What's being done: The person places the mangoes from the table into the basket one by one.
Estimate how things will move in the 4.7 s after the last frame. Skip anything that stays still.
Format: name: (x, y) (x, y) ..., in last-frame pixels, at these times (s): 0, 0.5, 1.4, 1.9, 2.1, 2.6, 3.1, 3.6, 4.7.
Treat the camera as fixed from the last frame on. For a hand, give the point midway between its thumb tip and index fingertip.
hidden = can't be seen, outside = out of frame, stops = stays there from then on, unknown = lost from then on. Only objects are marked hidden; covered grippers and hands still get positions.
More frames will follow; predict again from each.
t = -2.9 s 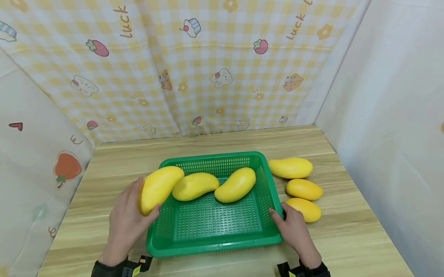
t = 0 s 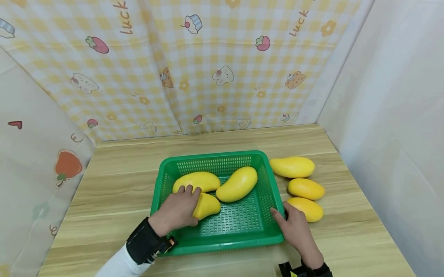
left hand: (195, 208) (196, 213) (191, 211) (192, 212) (193, 213) (194, 211) (178, 191) (158, 195) (160, 212)

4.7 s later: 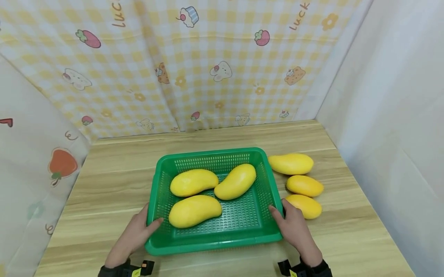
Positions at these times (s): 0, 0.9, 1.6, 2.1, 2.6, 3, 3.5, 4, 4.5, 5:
small orange-yellow mango: (304, 206) (304, 206) (300, 205) (298, 206) (295, 209) (294, 209) (293, 212) (296, 210) (297, 194) (276, 189)
right hand: (269, 207) (303, 202) (302, 208) (300, 209) (294, 212) (294, 210) (294, 214) (297, 214) (299, 196) (276, 191)

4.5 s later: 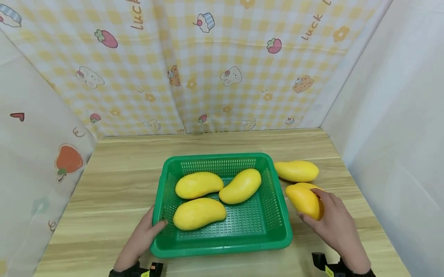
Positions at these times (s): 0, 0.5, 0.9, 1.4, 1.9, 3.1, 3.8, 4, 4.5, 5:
small orange-yellow mango: (304, 202) (283, 195) (262, 193) (246, 193) (243, 200) (242, 212) stops
right hand: (305, 204) (283, 197) (262, 195) (246, 195) (242, 202) (241, 214) (241, 215) (242, 216) (242, 216) (243, 211)

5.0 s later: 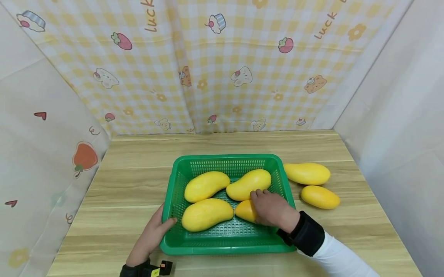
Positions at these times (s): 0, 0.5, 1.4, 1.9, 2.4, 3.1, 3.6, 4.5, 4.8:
small orange-yellow mango: (320, 197) (320, 197) (320, 197) (320, 197) (319, 195) (319, 195) (316, 194) (314, 196) (312, 191)
right hand: (252, 212) (252, 212) (297, 198) (313, 202) (317, 198) (314, 200) (316, 197) (315, 199) (313, 195)

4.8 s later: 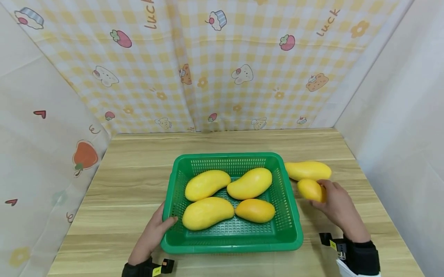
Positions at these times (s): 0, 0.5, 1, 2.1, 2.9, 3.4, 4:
small orange-yellow mango: (314, 191) (299, 186) (279, 189) (254, 214) (259, 227) stops
right hand: (314, 194) (299, 187) (278, 190) (253, 216) (257, 229) (259, 230) (262, 219)

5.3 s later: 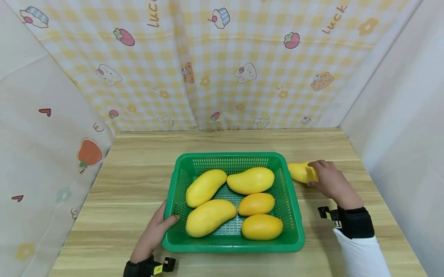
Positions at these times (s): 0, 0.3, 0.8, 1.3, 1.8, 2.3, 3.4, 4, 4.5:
long yellow mango: (309, 173) (307, 173) (306, 174) (307, 174) (310, 177) (320, 171) (276, 175) (244, 200) (225, 220)
right hand: (308, 174) (308, 173) (308, 173) (308, 175) (309, 177) (319, 174) (279, 179) (246, 201) (226, 220)

